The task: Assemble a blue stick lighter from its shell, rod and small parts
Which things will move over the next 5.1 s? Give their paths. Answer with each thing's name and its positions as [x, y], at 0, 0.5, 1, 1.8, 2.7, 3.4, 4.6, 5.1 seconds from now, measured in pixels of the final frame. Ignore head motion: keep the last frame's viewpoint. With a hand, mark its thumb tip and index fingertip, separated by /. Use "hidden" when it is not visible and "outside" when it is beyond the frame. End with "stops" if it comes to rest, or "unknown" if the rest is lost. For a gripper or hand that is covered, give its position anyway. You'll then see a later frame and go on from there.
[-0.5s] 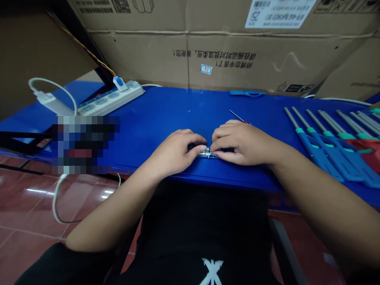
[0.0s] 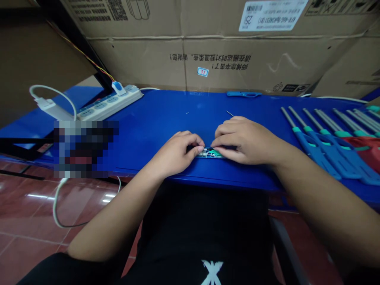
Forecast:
blue stick lighter body with metal rod: [210, 154] [207, 154] [213, 153] [214, 152] [219, 153] [218, 153] [223, 153] [223, 150]
left hand: [203, 148]/[205, 149] [203, 148]/[204, 151] [208, 148]/[210, 148] [207, 147]/[210, 148] [206, 147]/[214, 154] [203, 147]/[215, 155] [199, 149]/[212, 156] [203, 138]/[207, 138]
right hand: [216, 150]/[212, 151] [218, 155]/[211, 154] [219, 154]/[216, 154] [219, 149]/[223, 153] [229, 156]/[227, 157] [232, 158]/[227, 158] [250, 150]/[240, 149] [255, 102]/[251, 96]

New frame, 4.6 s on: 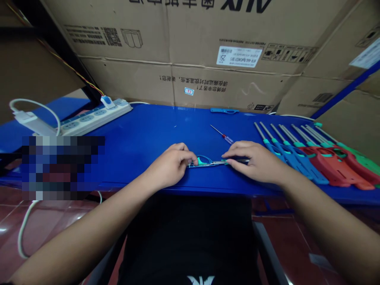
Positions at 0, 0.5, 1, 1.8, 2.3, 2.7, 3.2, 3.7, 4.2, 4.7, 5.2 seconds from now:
blue stick lighter body with metal rod: [206, 163] [205, 161] [199, 161] [199, 161] [199, 161] [196, 165] [195, 164] [196, 163] [201, 163] [209, 164] [206, 149]
blue lighter shell half: [224, 111] [224, 111] [217, 114] [210, 122] [194, 142] [187, 160] [185, 160] [189, 161] [197, 161] [203, 162] [204, 149]
left hand: [186, 160]/[198, 166] [189, 150]/[193, 150] [172, 136]/[176, 136] [189, 120]/[190, 112] [189, 134]/[181, 149] [177, 166]/[177, 153] [174, 169]/[180, 156] [187, 165]/[190, 157] [190, 164]/[191, 159] [203, 165]/[200, 159] [204, 146]/[200, 150]
right hand: [229, 160]/[221, 159] [233, 118]/[229, 113] [224, 115]/[223, 116] [215, 130]/[214, 123] [202, 151]/[192, 137] [192, 172]/[191, 158] [194, 167]/[189, 158] [193, 169]/[188, 160] [216, 168]/[217, 164] [221, 170]/[225, 163] [209, 153]/[211, 153]

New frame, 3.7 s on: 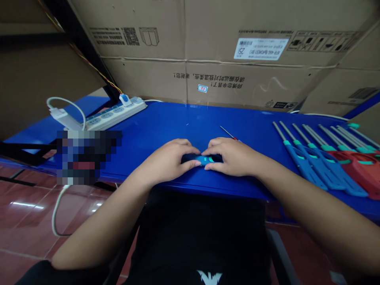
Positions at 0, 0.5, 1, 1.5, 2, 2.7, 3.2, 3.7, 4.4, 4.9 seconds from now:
blue stick lighter body with metal rod: [209, 162] [214, 162] [222, 164] [220, 148] [218, 137] [200, 117] [198, 116] [201, 112] [221, 97] [206, 128]
blue lighter shell half: [202, 160] [211, 160] [217, 162] [218, 148] [218, 135] [196, 130] [204, 123] [208, 121] [226, 104] [212, 131]
left hand: [199, 164]/[202, 156] [202, 163]/[203, 158] [215, 165]/[212, 159] [217, 145]/[213, 149] [214, 134]/[212, 138] [203, 106]/[202, 113] [201, 101]/[196, 122] [205, 108]/[195, 130] [188, 124]/[184, 123] [188, 127]/[185, 124]
right hand: [204, 168]/[200, 159] [229, 168]/[230, 165] [234, 171]/[239, 164] [222, 153]/[224, 153] [219, 142]/[222, 141] [213, 133]/[213, 128] [206, 133]/[202, 112] [204, 130]/[203, 118] [217, 118]/[219, 107] [212, 136]/[206, 125]

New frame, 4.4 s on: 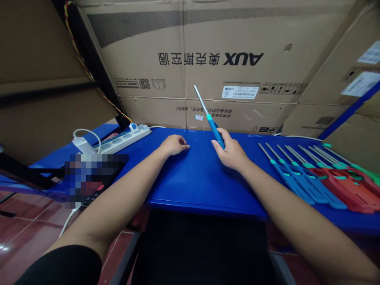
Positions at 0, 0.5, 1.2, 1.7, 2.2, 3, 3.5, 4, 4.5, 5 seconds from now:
blue stick lighter body with metal rod: [214, 129] [204, 151] [207, 157] [207, 157] [210, 162] [210, 164] [210, 164] stops
blue lighter shell half: [218, 136] [209, 154] [213, 160] [213, 160] [217, 165] stops
left hand: [189, 147]/[185, 146] [188, 150]/[186, 147] [211, 148]/[205, 152] [216, 137]/[219, 138] [216, 172]/[220, 164] [216, 173]/[218, 163] [216, 173]/[218, 163] [216, 173]/[218, 164] [220, 174]/[221, 164] [220, 174]/[220, 165]
right hand: [213, 143]/[214, 134] [210, 158]/[205, 148] [207, 152]/[206, 152] [220, 140]/[217, 140] [226, 163]/[224, 164] [223, 164]/[220, 167] [227, 165]/[220, 166] [230, 166]/[222, 168] stops

